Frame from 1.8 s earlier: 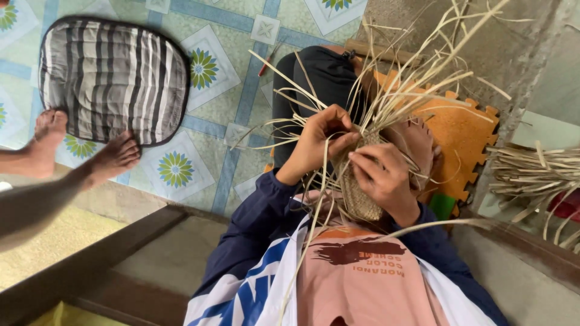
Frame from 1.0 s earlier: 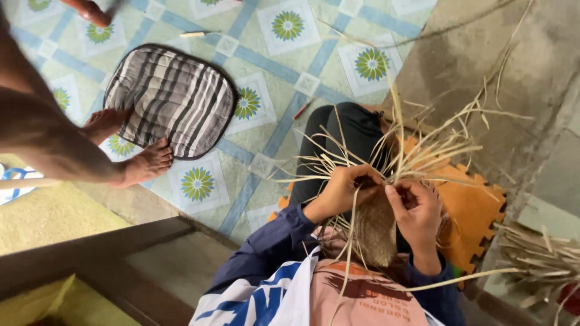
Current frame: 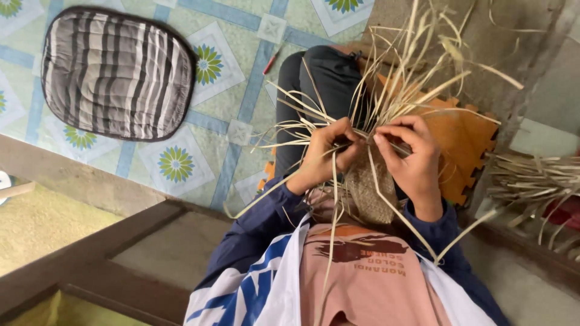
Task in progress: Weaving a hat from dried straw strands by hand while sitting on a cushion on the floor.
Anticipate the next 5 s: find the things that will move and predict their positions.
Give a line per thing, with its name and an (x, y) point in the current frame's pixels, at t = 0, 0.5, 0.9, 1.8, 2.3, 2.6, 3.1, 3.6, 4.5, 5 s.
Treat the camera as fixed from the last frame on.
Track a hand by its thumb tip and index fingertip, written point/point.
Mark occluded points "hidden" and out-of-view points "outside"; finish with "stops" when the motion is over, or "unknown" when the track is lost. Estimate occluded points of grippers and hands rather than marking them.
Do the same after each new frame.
left hand: (362, 143)/(357, 143) (363, 148)/(363, 142) (364, 151)/(363, 142) (373, 155)/(376, 137) (366, 146)/(364, 133) (373, 146)/(370, 132) (386, 150)/(388, 148) (376, 148)/(380, 150) (367, 143)/(361, 138) (371, 140)/(373, 142)
right hand: (374, 135)/(377, 130) (373, 137)/(381, 137) (370, 156)/(368, 159) (380, 146)/(385, 141) (364, 160)/(365, 160) (375, 157)/(374, 149) (386, 149)/(381, 150) (383, 148)/(380, 150) (378, 133)/(382, 131) (378, 131)/(379, 132)

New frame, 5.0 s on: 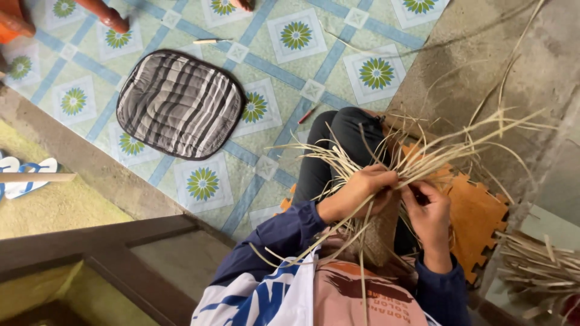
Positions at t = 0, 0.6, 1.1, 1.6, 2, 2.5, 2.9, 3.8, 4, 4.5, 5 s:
partly woven straw hat: (379, 220) (378, 221) (375, 223) (377, 225) (378, 224) (381, 224) (381, 223) (391, 232) (398, 228) (378, 223) (383, 222)
left hand: (391, 190)/(393, 192) (391, 192)/(396, 185) (397, 188)/(397, 184) (395, 190)/(391, 174) (393, 195)/(390, 177) (389, 189)/(388, 175) (392, 190)/(389, 174) (410, 211)/(417, 211) (426, 205)/(431, 211) (388, 188)/(394, 185) (394, 193)/(394, 187)
right hand: (398, 184)/(398, 186) (401, 190)/(407, 180) (389, 203)/(389, 205) (385, 199)/(399, 191) (392, 197)/(393, 198) (401, 191)/(402, 191) (392, 195)/(397, 190) (416, 212)/(415, 217) (429, 208)/(425, 210) (380, 208)/(383, 205) (400, 193)/(396, 184)

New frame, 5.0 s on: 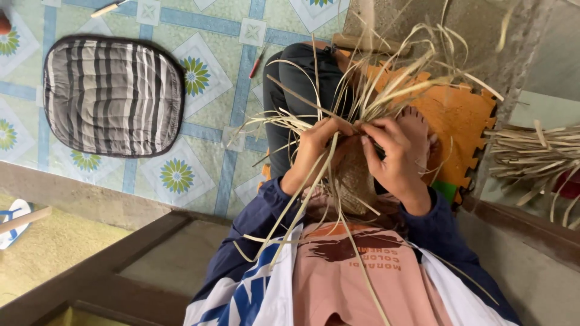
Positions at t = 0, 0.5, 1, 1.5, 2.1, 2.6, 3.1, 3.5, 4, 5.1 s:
partly woven straw hat: (352, 172) (353, 173) (354, 174) (356, 176) (354, 177) (357, 178) (359, 178) (356, 177) (354, 188) (344, 170)
left hand: (356, 137)/(354, 131) (354, 135)/(359, 126) (348, 137)/(349, 134) (349, 138)/(348, 135) (352, 133)/(344, 125) (352, 135)/(344, 128) (354, 141)/(353, 130) (357, 137)/(352, 126) (376, 147)/(370, 140) (350, 134)/(344, 120)
right hand: (363, 135)/(357, 124) (364, 131)/(361, 128) (359, 127)/(365, 120) (361, 133)/(366, 131) (357, 147)/(360, 134) (357, 143)/(358, 136) (360, 137)/(375, 125) (356, 148)/(358, 148) (420, 141)/(471, 75) (355, 128)/(344, 125)

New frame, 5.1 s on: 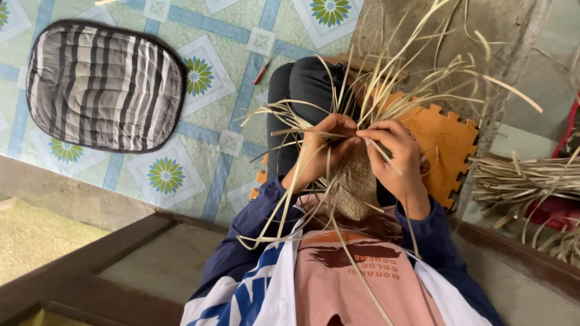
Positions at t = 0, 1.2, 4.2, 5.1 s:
partly woven straw hat: (353, 177) (360, 180) (356, 186) (367, 189)
left hand: (362, 143)/(358, 129) (369, 141)/(371, 129) (355, 148)/(340, 140) (362, 158)/(349, 146)
right hand: (368, 137)/(357, 134) (377, 138)/(414, 118) (460, 105)/(458, 75) (371, 128)/(373, 134)

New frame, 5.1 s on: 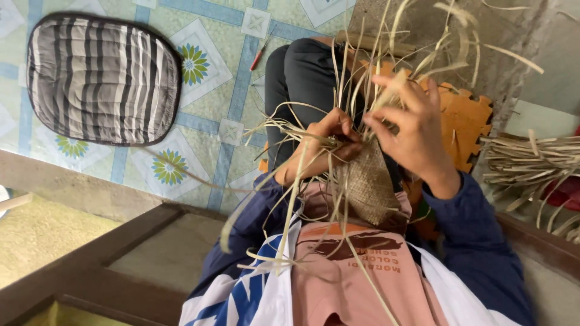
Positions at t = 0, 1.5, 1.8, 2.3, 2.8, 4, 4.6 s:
partly woven straw hat: (365, 178) (370, 175) (367, 178) (370, 173) (370, 172) (357, 172) (352, 172)
left hand: (359, 146)/(344, 134) (365, 142)/(370, 129) (363, 148)/(365, 131) (355, 133)/(355, 128) (362, 135)/(355, 123) (367, 147)/(360, 126) (357, 136)/(356, 116)

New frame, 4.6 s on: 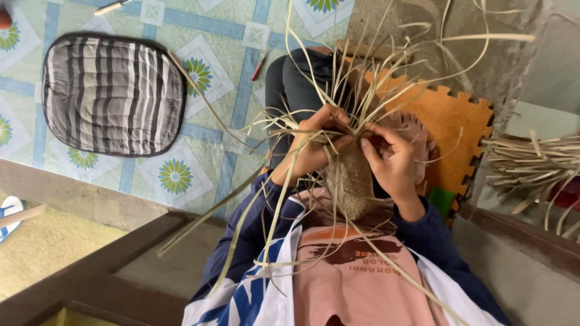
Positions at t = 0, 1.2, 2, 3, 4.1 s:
left hand: (354, 138)/(351, 119) (350, 142)/(348, 139) (350, 139)/(351, 129) (355, 136)/(347, 135) (356, 133)/(348, 121)
right hand: (364, 138)/(367, 126) (357, 144)/(356, 134) (346, 132)/(337, 128) (354, 147)/(351, 147) (342, 168)/(328, 164)

